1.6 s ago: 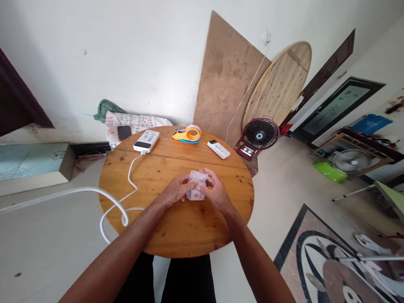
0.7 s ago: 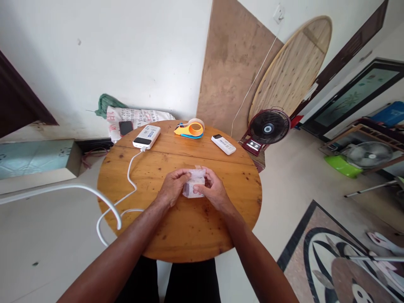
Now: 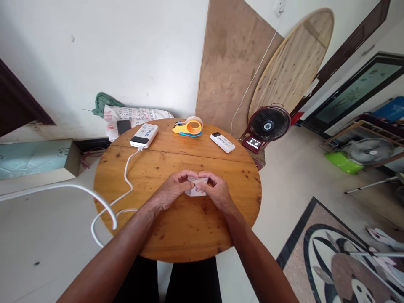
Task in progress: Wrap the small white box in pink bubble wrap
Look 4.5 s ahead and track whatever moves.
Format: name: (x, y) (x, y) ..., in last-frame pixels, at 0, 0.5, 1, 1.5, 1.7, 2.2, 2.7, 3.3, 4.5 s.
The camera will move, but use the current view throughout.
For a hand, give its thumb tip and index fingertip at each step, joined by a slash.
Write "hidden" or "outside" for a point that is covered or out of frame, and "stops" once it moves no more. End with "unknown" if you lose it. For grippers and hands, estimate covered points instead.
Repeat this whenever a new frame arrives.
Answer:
right hand: (197, 185)/(198, 177) (197, 185)/(199, 182) (200, 183)/(198, 178) (200, 181)/(198, 177) (203, 179)/(199, 177) (201, 185)/(197, 182) (202, 189)/(197, 183) stops

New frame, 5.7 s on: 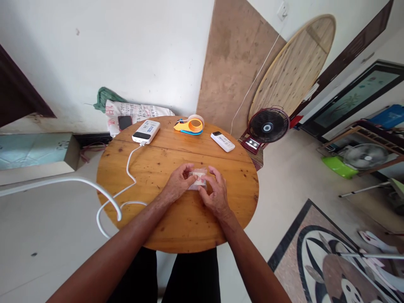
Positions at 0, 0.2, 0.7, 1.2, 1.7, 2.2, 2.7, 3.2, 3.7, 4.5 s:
left hand: (198, 177)/(194, 168) (198, 177)/(194, 167) (199, 178)/(195, 164) (200, 177)/(199, 173) (198, 175)/(199, 173) (200, 178)/(198, 169) (198, 178)/(196, 166) (197, 179)/(197, 167) (196, 178)/(196, 166) (177, 277)/(191, 270)
right hand: (200, 186)/(201, 178) (201, 186)/(202, 177) (203, 168)/(201, 167) (202, 176)/(197, 177) (202, 186)/(197, 178) (201, 189)/(200, 179) (200, 190)/(199, 178) (202, 186)/(197, 179) (213, 190)/(215, 181) (216, 186)/(216, 179)

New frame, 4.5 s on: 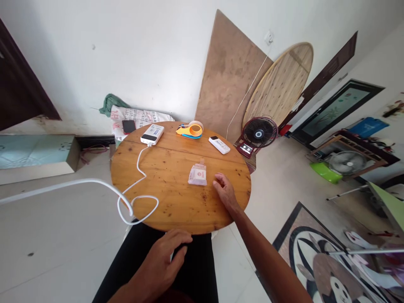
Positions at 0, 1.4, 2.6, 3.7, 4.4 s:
left hand: (185, 246)/(196, 242) (199, 190)/(207, 175) stops
right hand: (215, 180)/(215, 175) (205, 165)/(203, 167) (206, 174)/(203, 177) (200, 170)/(199, 161) (207, 169)/(204, 160)

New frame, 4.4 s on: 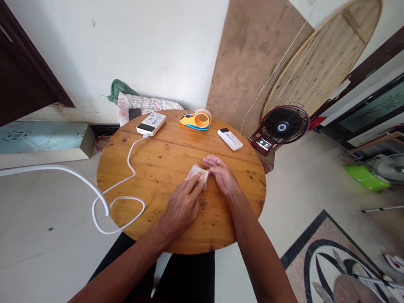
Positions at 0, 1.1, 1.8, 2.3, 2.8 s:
left hand: (194, 197)/(206, 180) (197, 201)/(201, 205) (199, 209)/(198, 216) (202, 207)/(196, 216) (201, 206)/(195, 216)
right hand: (209, 171)/(206, 159) (213, 161)/(208, 162) (220, 158)/(214, 162) (218, 159)/(212, 163) (217, 158)/(211, 163)

